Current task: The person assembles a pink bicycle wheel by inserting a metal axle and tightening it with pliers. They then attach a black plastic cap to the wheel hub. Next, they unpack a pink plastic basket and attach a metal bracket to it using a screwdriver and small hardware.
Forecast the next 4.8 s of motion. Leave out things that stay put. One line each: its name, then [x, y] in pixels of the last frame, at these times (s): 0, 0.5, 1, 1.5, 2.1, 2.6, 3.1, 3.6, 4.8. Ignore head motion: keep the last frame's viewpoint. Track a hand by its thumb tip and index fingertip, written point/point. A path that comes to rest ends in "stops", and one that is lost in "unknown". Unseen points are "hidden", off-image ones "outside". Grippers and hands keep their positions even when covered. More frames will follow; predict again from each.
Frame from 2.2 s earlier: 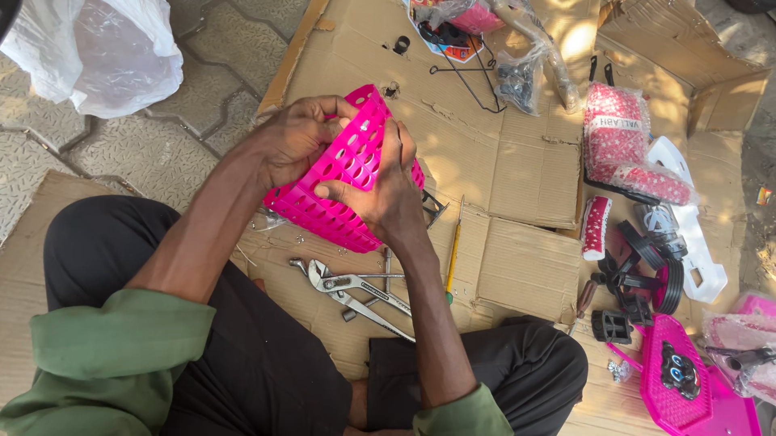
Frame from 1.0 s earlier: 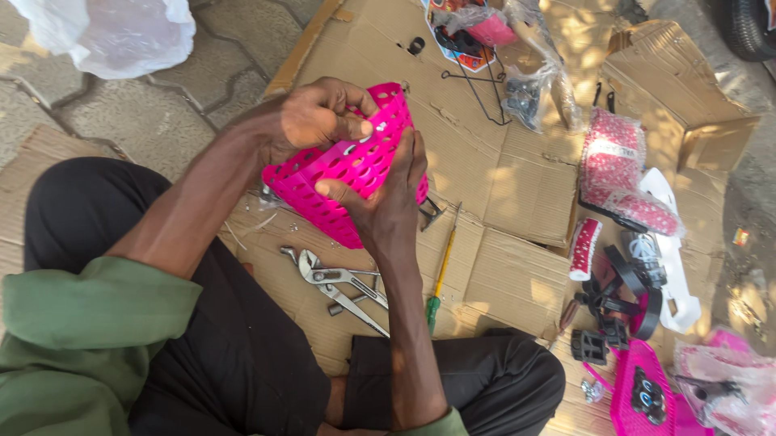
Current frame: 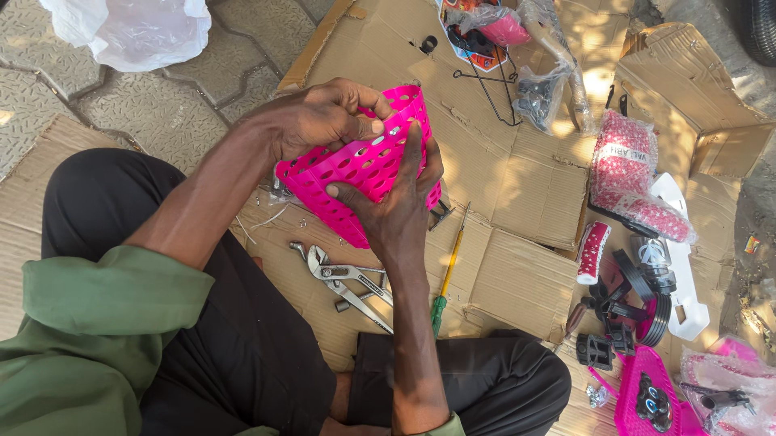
pink plastic basket: [358, 167] [360, 164] [360, 164] [360, 163] [359, 164] [360, 163] [361, 163] [371, 162] [373, 158]
left hand: [385, 131]/[395, 133] [383, 113]/[396, 123] [381, 130]/[398, 123] [370, 133]/[379, 131] [372, 130]/[384, 132] [370, 130]/[384, 130] [371, 131]/[384, 129] [372, 127]/[391, 135] [368, 122]/[392, 114]
right hand: [326, 193]/[424, 123] [331, 185]/[418, 119] [329, 184]/[417, 118] [328, 179]/[416, 118] [329, 181]/[414, 120] [329, 180]/[415, 120] [328, 183]/[413, 121] [332, 176]/[434, 138] [448, 199]/[463, 184]

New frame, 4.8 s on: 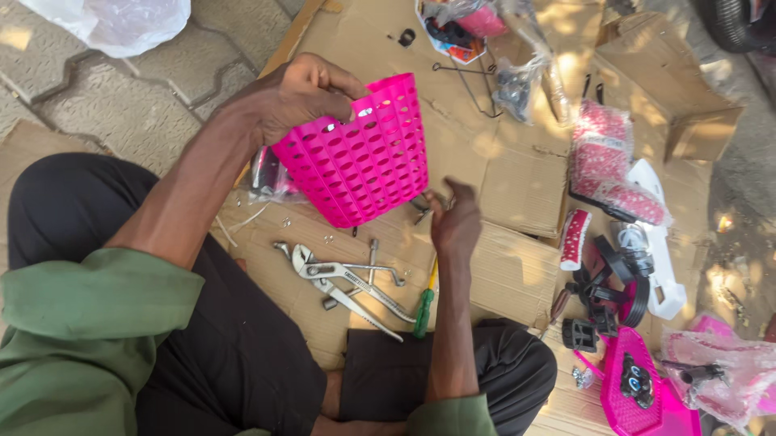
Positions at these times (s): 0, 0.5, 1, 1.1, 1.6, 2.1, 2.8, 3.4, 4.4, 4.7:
pink plastic basket: [355, 154] [361, 134] [365, 141] [366, 144] [368, 145] [371, 147] [372, 145] stops
black metal ring bracket: [421, 210] [450, 213] [385, 143] [376, 135] [375, 134] [384, 137] [405, 165] [406, 169] [401, 165] [398, 166]
small silver nut: hidden hidden hidden hidden hidden hidden [453, 213] [439, 143] [416, 147] [417, 148]
left hand: [348, 118]/[373, 109] [354, 107]/[374, 93] [368, 114]/[385, 104] [368, 116]/[388, 106] [377, 125]/[396, 112] [378, 139]/[401, 120] [392, 151]/[394, 108] [396, 155]/[401, 113] [403, 159]/[404, 110] [404, 157]/[406, 111]
right hand: [433, 192]/[447, 177] [446, 213]/[459, 214] [404, 170]/[402, 153] [401, 169]/[393, 150] [403, 169]/[388, 150] [407, 170]/[390, 155] [452, 214]/[452, 196] [440, 149]/[443, 133] [420, 153]/[423, 146] [419, 150]/[424, 145]

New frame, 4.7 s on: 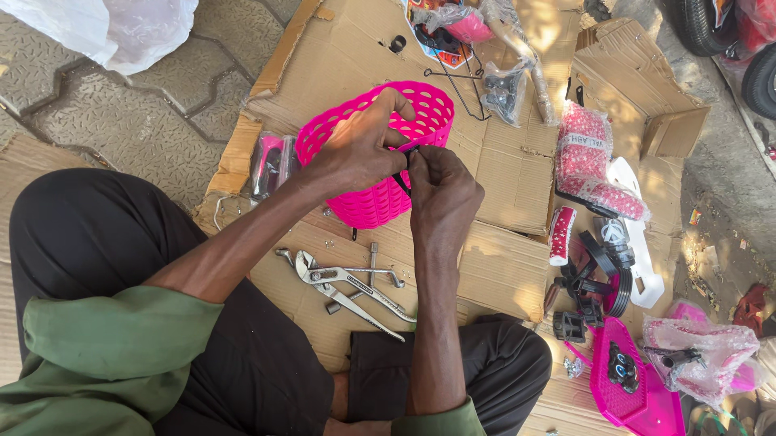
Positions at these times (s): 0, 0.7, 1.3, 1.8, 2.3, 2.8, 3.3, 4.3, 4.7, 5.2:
black metal ring bracket: [403, 173] [404, 173] [405, 174] [408, 176] [407, 176] [409, 176] [411, 177] [418, 183] stops
right hand: [416, 155]/[421, 150] [419, 162]/[427, 164] [422, 160]/[426, 165] [417, 159]/[424, 168] [422, 160]/[424, 169] [420, 160]/[424, 168] [421, 155]/[424, 167] [430, 161]/[424, 160] stops

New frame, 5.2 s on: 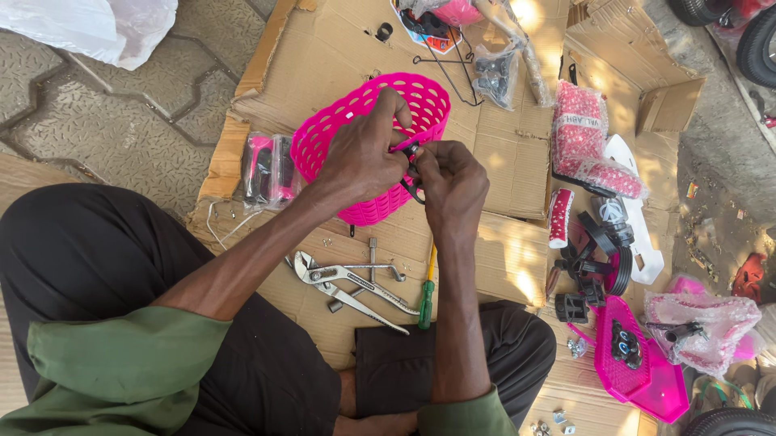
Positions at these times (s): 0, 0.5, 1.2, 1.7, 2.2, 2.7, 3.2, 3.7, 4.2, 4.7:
pink plastic basket: [370, 145] [371, 146] [372, 145] [370, 142] [379, 149] [355, 129] [376, 120] [382, 142] [379, 136] [379, 136]
black metal ring bracket: [412, 174] [407, 169] [410, 167] [408, 164] [416, 186] [351, 94] [355, 90] [396, 113] stops
small silver nut: [415, 149] hidden hidden [412, 145] [385, 113] [355, 79] [353, 71] [395, 98] stops
small silver bolt: hidden hidden hidden hidden hidden hidden hidden [382, 219] [430, 199] [416, 195]
left hand: [398, 156]/[398, 119] [400, 156]/[400, 120] [399, 158]/[400, 119] [397, 152]/[397, 112] [403, 160]/[412, 126] [362, 78]/[351, 72] [366, 77]/[352, 64] [359, 77]/[353, 77] [426, 208]/[427, 197] [410, 185]/[405, 195]
right hand: [423, 150]/[420, 151] [417, 147]/[420, 156] [417, 147]/[423, 149] [415, 148]/[418, 153] [423, 157]/[427, 166] [395, 184]/[386, 196] [338, 230]/[319, 205] [385, 227]/[379, 215] [442, 207]/[436, 197] [421, 204]/[428, 183]

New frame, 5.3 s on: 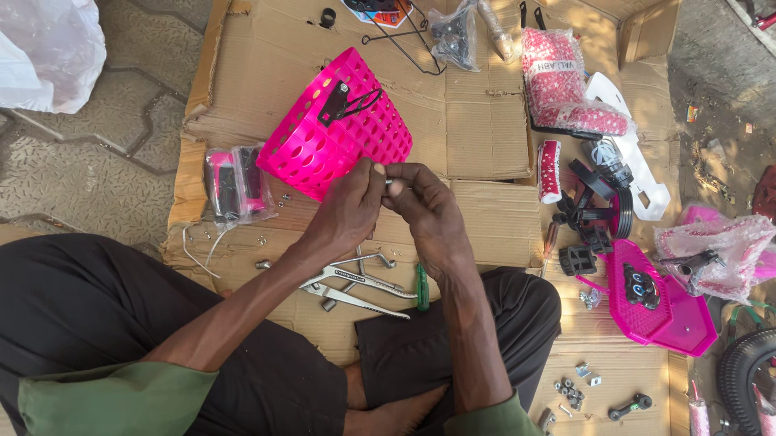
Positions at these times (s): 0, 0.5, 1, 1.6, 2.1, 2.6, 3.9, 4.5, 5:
pink plastic basket: [335, 127] [335, 127] [344, 135] [353, 159] [352, 178] [359, 182] [320, 107] [400, 89] [327, 96]
black metal ring bracket: [347, 104] [347, 104] [324, 135] [338, 141] [381, 165] [373, 170] [351, 119] [381, 181] [347, 103]
green and yellow screwdriver: [422, 286] [422, 286] [422, 286] [422, 286] [422, 286] [422, 286] [424, 232] [469, 253] [379, 217]
small silver nut: [343, 88] [343, 88] [326, 115] [343, 125] hidden hidden [356, 95] [348, 86] [341, 78]
small silver bolt: [389, 183] [260, 79] [294, 120] [314, 120] [353, 119] [353, 121] hidden hidden hidden
left hand: [382, 162]/[376, 180] [251, 56]/[264, 63] [283, 96]/[286, 105] [305, 106]/[306, 114] [346, 111]/[342, 108] [347, 109]/[339, 119] [321, 128]/[306, 137] [354, 163]/[356, 153] [326, 129]/[322, 112]
right hand: [395, 183]/[383, 173] [396, 98]/[395, 106] [348, 135]/[336, 128] [353, 142]/[347, 138] [371, 134]/[373, 108] [354, 130]/[347, 108] [420, 233]/[430, 224] [467, 256]/[463, 246] [376, 240]/[383, 215]

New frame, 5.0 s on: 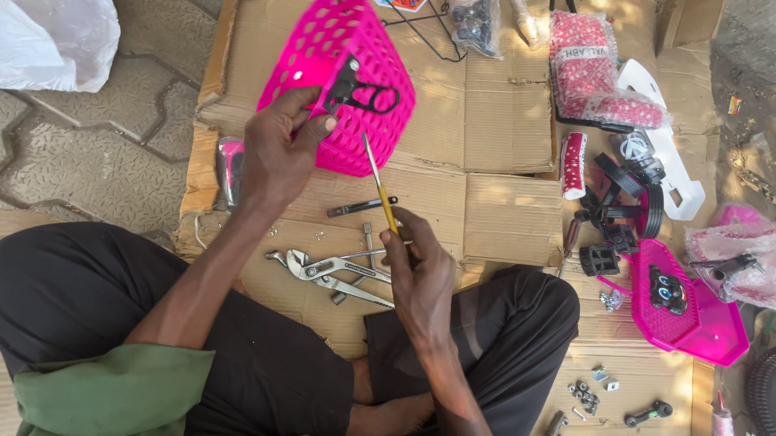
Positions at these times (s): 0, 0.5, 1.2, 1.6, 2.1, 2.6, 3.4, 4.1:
pink plastic basket: [339, 85] [347, 92] [376, 108] [361, 98] [386, 101] [390, 106] [447, 111] [370, 92]
black metal ring bracket: [360, 92] [385, 114] [412, 159] [405, 129] [429, 155] [433, 173] [414, 154] [397, 138]
green and yellow screwdriver: [389, 212] [384, 200] [435, 208] [401, 196] [416, 231] [442, 237] [537, 217] [470, 222]
small silver nut: [354, 65] [382, 88] [416, 133] [402, 102] [427, 128] hidden hidden [403, 109]
left hand: [338, 119]/[335, 101] [352, 132]/[346, 122] [376, 165]/[373, 160] [374, 143]/[367, 122] [396, 170]/[394, 160] [390, 179]/[404, 163] [394, 183]/[385, 193] [361, 136]/[363, 131]
right hand: [386, 234]/[395, 209] [385, 220]/[392, 191] [446, 232]/[435, 225] [411, 237]/[413, 195] [416, 243]/[415, 221] [440, 253]/[443, 231] [503, 190]/[504, 200] [467, 189]/[460, 190]

